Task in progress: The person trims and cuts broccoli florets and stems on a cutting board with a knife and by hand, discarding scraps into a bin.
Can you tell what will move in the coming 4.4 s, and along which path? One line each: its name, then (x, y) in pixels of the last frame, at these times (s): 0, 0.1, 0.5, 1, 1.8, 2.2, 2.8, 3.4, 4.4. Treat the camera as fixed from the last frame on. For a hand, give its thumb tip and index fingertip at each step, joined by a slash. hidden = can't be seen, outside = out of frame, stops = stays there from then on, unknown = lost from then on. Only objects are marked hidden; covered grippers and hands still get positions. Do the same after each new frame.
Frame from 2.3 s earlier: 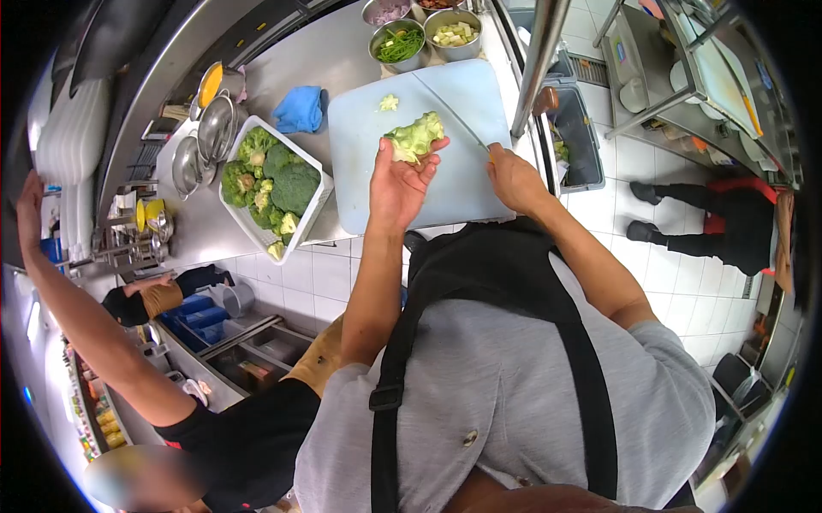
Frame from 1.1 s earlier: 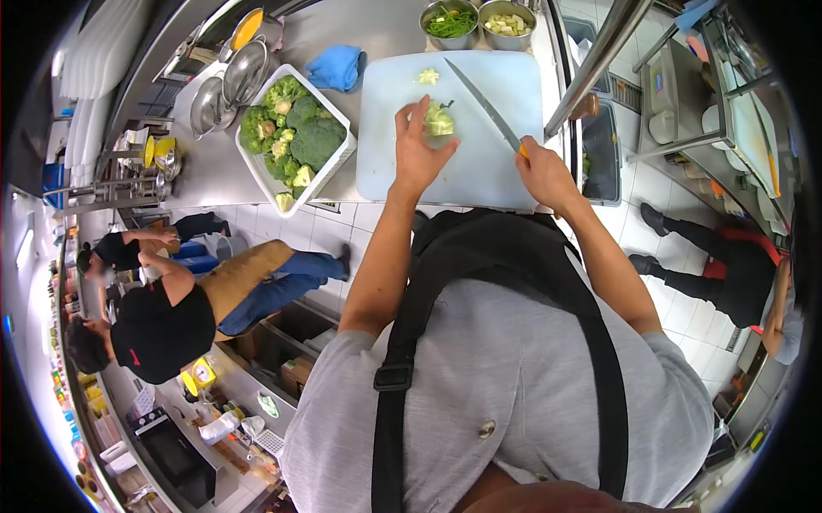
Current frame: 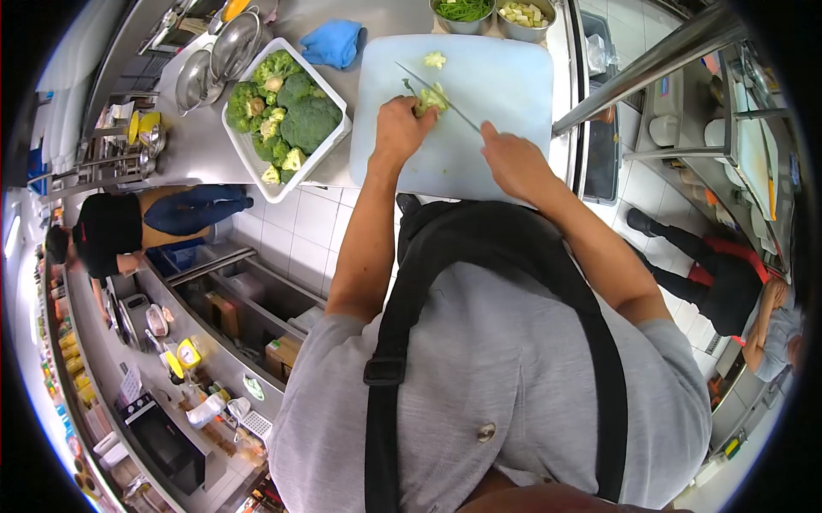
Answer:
broccoli stalk: (430, 101) (433, 102) (425, 108) (427, 110) (427, 112) (422, 111) (415, 113) (421, 115) (430, 109)
left hand: (436, 109)/(417, 113) (440, 112)/(420, 115) (432, 122)/(413, 91) (438, 119)/(416, 103) (435, 128)/(416, 97) (434, 127)/(405, 106) (428, 129)/(406, 97) (433, 131)/(414, 115) (441, 115)/(429, 101)
right hand: (486, 152)/(493, 141) (474, 138)/(481, 128) (484, 143)/(495, 138) (493, 157)/(505, 150) (475, 142)/(486, 133) (482, 152)/(493, 142) (470, 142)/(479, 132) (486, 151)/(499, 142) (482, 137)/(492, 131)

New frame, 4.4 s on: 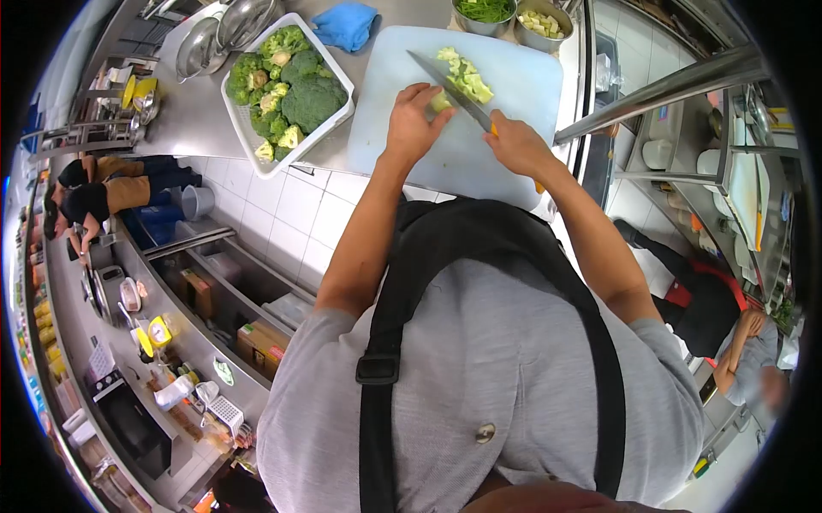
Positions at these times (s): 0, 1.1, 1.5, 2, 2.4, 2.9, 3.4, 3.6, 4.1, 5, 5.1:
chef's knife with orange handle: (473, 110) (457, 104) (474, 114) (459, 117) (484, 116) (479, 120) (482, 124) (483, 123) (487, 154) (434, 123) (450, 110)
broccoli stalk: (439, 101) (442, 103) (436, 107) (436, 107) (426, 109) (413, 112) (422, 103) stops
left hand: (449, 109)/(439, 93) (436, 109)/(438, 99) (435, 117)/(428, 105) (435, 117)/(429, 106) (435, 117)/(427, 101) (412, 123)/(409, 108) (423, 114)/(416, 102) (415, 110)/(406, 105) (411, 107)/(408, 115) (406, 100)/(396, 102) (397, 93)/(390, 92)
right hand: (487, 135)/(497, 131) (470, 132)/(481, 125) (489, 143)/(501, 139) (472, 147)/(484, 141) (498, 145)/(511, 141) (499, 147)/(505, 142) (499, 148)/(510, 149) (501, 145)/(512, 154) (500, 170)/(514, 184) (444, 138)/(455, 142) (458, 126)/(468, 135)

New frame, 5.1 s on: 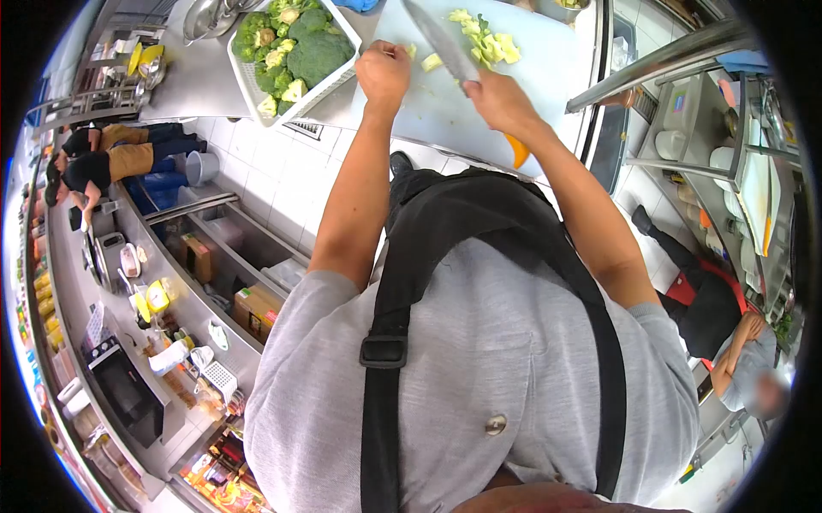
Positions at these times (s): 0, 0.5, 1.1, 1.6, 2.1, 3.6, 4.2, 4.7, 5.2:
chef's knife with orange handle: (460, 67) (510, 91) (508, 122) (498, 114) (502, 134) (511, 127) (503, 118) (495, 114) (495, 117)
broccoli stalk: (432, 62) (443, 64) (445, 71) (443, 72) (454, 68) (441, 72) stops
left hand: (406, 49)/(399, 48) (448, 70)/(441, 56) (438, 71)/(428, 76) (441, 70)/(425, 74) (418, 65)/(408, 65) (438, 70)/(431, 70) stops
right hand: (467, 83)/(478, 93) (518, 108)/(528, 124) (517, 140)/(530, 156) (509, 133)/(521, 146) (518, 147)/(534, 158) (520, 141)/(534, 157) (515, 136)/(529, 143) (510, 136)/(521, 137) (508, 138)/(520, 138)

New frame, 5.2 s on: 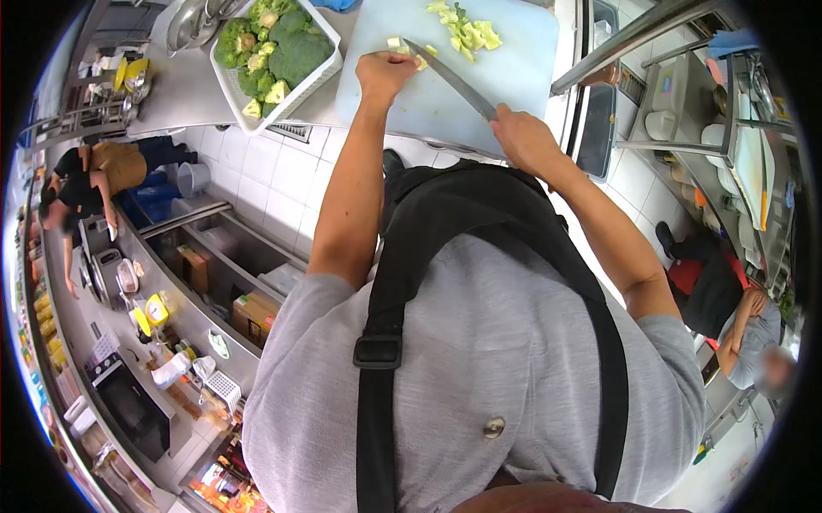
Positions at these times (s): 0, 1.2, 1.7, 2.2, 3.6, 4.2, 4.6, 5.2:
chef's knife with orange handle: (478, 103) (497, 127) (470, 103) (481, 110) (481, 148) (516, 153) (527, 164) (524, 155)
broccoli stalk: (421, 63) (432, 72) (430, 71) (436, 70) (448, 89) (457, 97) (435, 109) (446, 106)
left hand: (416, 64)/(411, 64) (426, 69)/(419, 77) (428, 68)/(420, 76) (427, 66)/(420, 73) (447, 84)/(439, 90) (467, 99)/(465, 85) (439, 110)/(423, 102) (458, 102)/(441, 90)
right hand: (493, 123)/(505, 123) (508, 146)/(515, 159) (475, 114)/(486, 126) (482, 124)/(492, 137) (483, 171)/(488, 182) (514, 178)/(514, 192) (526, 184)/(524, 197) (526, 182)/(528, 196)

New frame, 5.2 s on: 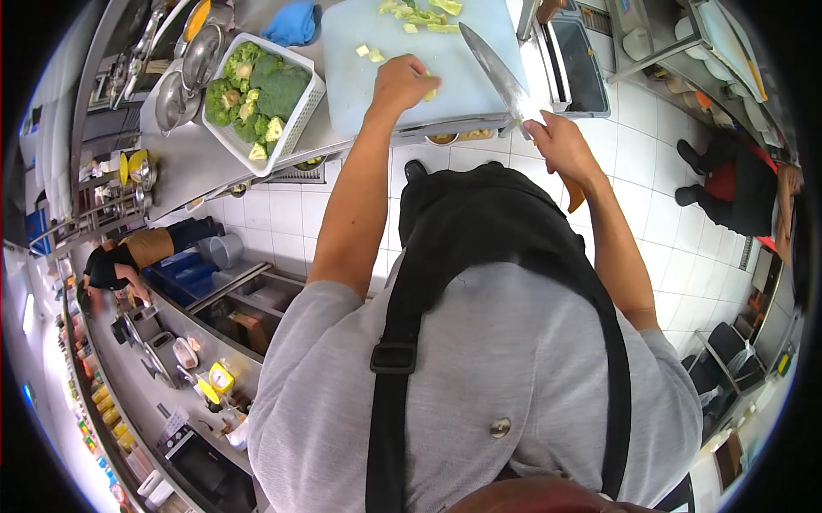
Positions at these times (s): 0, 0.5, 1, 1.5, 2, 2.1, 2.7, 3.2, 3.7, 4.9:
chef's knife with orange handle: (515, 99) (496, 110) (489, 115) (466, 91) (501, 86) (511, 97) (534, 111) (527, 125) (516, 113) (522, 119)
broccoli stalk: (430, 87) (427, 61) (425, 64) (425, 64) (424, 60) (425, 59) (469, 63) stops
left hand: (439, 79)/(420, 75) (421, 61)/(418, 71) (420, 60)/(418, 68) (420, 60)/(417, 68) (410, 57)/(406, 63) (419, 65)/(411, 63) (459, 67)/(452, 61) stops
right hand: (528, 121)/(537, 137) (505, 126)/(508, 135) (500, 131)/(508, 145) (472, 104)/(485, 117) (507, 102)/(520, 119) (520, 115)/(531, 131) (544, 130)/(550, 147) (535, 142)/(543, 163) (519, 126)/(528, 148) (526, 134)/(533, 152)

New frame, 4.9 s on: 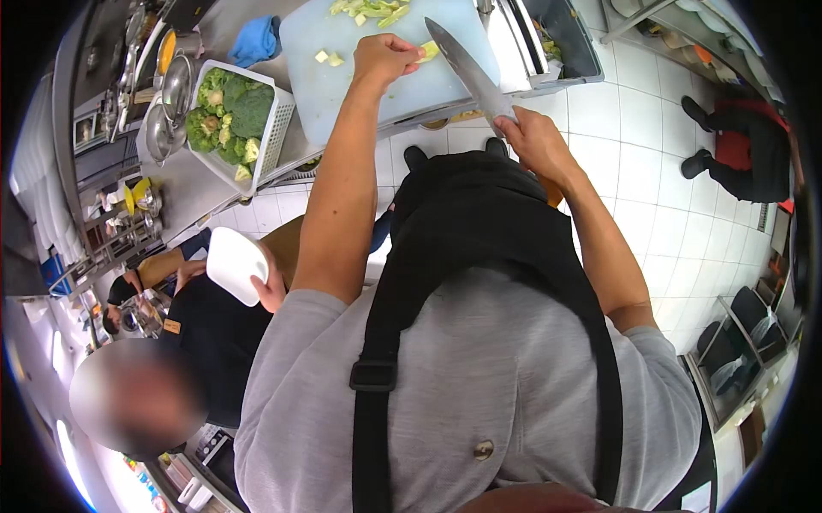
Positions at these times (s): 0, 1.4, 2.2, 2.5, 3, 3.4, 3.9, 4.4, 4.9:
chef's knife with orange handle: (492, 101) (503, 94) (499, 96) (491, 99) (480, 98) (473, 93) (474, 91) (479, 90) (484, 93)
broccoli stalk: (428, 50) (422, 53) (415, 43) (408, 46) (409, 50) (408, 50) (409, 49) stops
left hand: (422, 53)/(411, 55) (411, 52)/(405, 52) (411, 51)/(400, 40) (409, 58)/(398, 47) (411, 62)/(401, 52) (411, 58)/(403, 50) stops
right hand: (498, 118)/(510, 136) (506, 110)/(513, 131) (510, 118)/(521, 133) (507, 121)/(520, 131) (499, 117)/(514, 119) (496, 115)/(507, 113) (496, 111)/(508, 110) (500, 107)/(515, 108) (504, 112)/(519, 113)

